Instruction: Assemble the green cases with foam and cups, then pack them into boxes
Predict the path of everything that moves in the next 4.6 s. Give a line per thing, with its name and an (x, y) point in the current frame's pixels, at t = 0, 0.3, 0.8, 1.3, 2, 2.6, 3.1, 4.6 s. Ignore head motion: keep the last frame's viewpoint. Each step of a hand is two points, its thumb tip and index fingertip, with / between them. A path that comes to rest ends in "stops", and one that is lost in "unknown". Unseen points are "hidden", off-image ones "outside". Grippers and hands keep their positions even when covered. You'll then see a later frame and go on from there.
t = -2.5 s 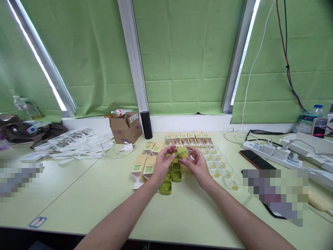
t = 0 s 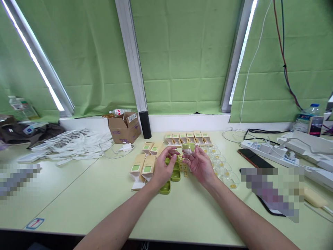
green case with clear cup and yellow ring: (188, 148) (182, 152) (179, 161) (187, 180) (188, 182) stops
small tan box with green label: (168, 139) (168, 139) (168, 139) (168, 139) (168, 139) (168, 139) hidden (190, 152)
left hand: (177, 154)/(177, 149) (181, 156)/(177, 147) (183, 166)/(182, 155) (189, 189)/(189, 177) (191, 190)/(190, 172) (167, 145)/(169, 141) unknown
right hand: (194, 148)/(193, 148) (180, 158)/(188, 146) (196, 156)/(199, 145) (198, 151)/(202, 144) (197, 152)/(200, 143) (197, 152)/(200, 144) (198, 152)/(200, 143) (187, 158)/(187, 144)

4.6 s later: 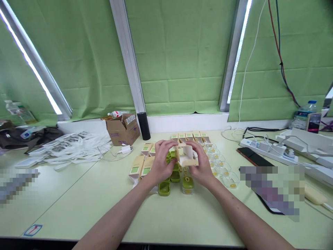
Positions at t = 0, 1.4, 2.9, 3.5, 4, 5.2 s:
small tan box with green label: (186, 154) (179, 149) (176, 149) stops
left hand: (175, 157)/(177, 146) (174, 159)/(168, 142) (175, 157)/(174, 145) stops
right hand: (186, 159)/(186, 145) (181, 161)/(183, 145) (183, 158)/(181, 147) stops

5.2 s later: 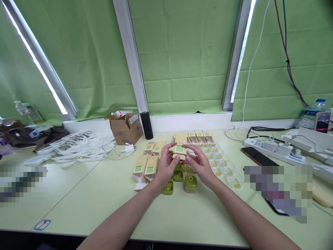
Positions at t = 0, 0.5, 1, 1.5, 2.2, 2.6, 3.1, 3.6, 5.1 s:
green case with clear cup and yellow ring: (191, 183) (191, 183) (191, 183) (191, 183) (191, 183) (191, 183) (191, 183) (190, 183) (209, 151)
small tan box with green label: (180, 147) (179, 146) (179, 146) (180, 146) (182, 139) (178, 139) (169, 143) (174, 147) (193, 181)
right hand: (186, 156)/(183, 147) (183, 159)/(182, 147) (183, 159)/(182, 148) (184, 159)/(183, 147) (184, 157)/(181, 147) (181, 165)/(176, 152) (185, 160)/(181, 160) (192, 191)/(190, 181) (212, 150)/(210, 148)

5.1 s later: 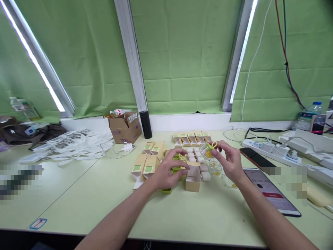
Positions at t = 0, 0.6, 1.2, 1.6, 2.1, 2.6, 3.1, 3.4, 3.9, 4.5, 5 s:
green case with clear cup and yellow ring: (209, 151) (201, 159) (196, 164) (191, 169) (189, 174) (188, 176) (191, 177) (191, 177) (191, 177) hidden hidden
left hand: (187, 171)/(189, 171) (188, 167)/(188, 170) (179, 167)/(187, 161) (178, 170)/(186, 158) (178, 170)/(186, 157) (178, 170)/(187, 157) (178, 167)/(187, 157) (180, 168)/(187, 157) (185, 171)/(186, 161) (185, 172)/(183, 159) (183, 171)/(184, 168)
right hand: (212, 150)/(210, 148) (204, 160)/(199, 154) (197, 164)/(194, 160) (194, 172)/(192, 165) (193, 172)/(190, 175) (192, 172)/(193, 177) (199, 160)/(197, 160) (199, 167)/(195, 160) (195, 167)/(195, 157) (194, 169)/(194, 157) (196, 171)/(193, 162)

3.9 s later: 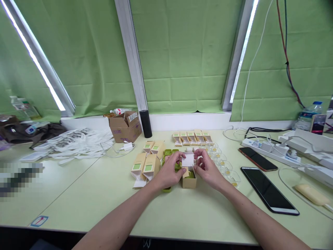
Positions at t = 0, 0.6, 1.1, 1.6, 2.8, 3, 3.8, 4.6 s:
left hand: (184, 169)/(185, 160) (184, 171)/(182, 158) (182, 170)/(183, 167) (181, 171)/(183, 169) (183, 174)/(185, 175) (182, 174)/(185, 175) (180, 176)/(185, 181) (177, 174)/(181, 179)
right hand: (194, 166)/(194, 156) (193, 168)/(193, 156) (195, 170)/(192, 161) (196, 173)/(196, 175) (196, 176)/(196, 178) (196, 176)/(195, 178) (197, 177)/(204, 184) (203, 173)/(192, 159)

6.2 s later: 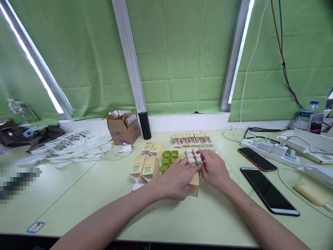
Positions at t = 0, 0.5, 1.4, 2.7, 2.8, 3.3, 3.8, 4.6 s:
small tan box with green label: (194, 185) (172, 132) (170, 139) (170, 135) stops
empty green case shell: hidden (166, 187) (166, 187) (166, 187) (166, 187) (166, 187) (166, 188) (184, 158)
left hand: (192, 188)/(199, 177) (170, 135)/(173, 127) (169, 141)/(171, 136) (172, 142)/(170, 137) (172, 142)/(170, 137) (167, 133)/(170, 127) (164, 191)/(164, 189) (178, 162)/(178, 170)
right hand: (206, 166)/(197, 155) (205, 164)/(198, 154) (204, 165)/(196, 155) (202, 167)/(195, 156) (202, 167)/(194, 156) (200, 166)/(194, 159) (197, 166)/(193, 166) (193, 167)/(191, 156)

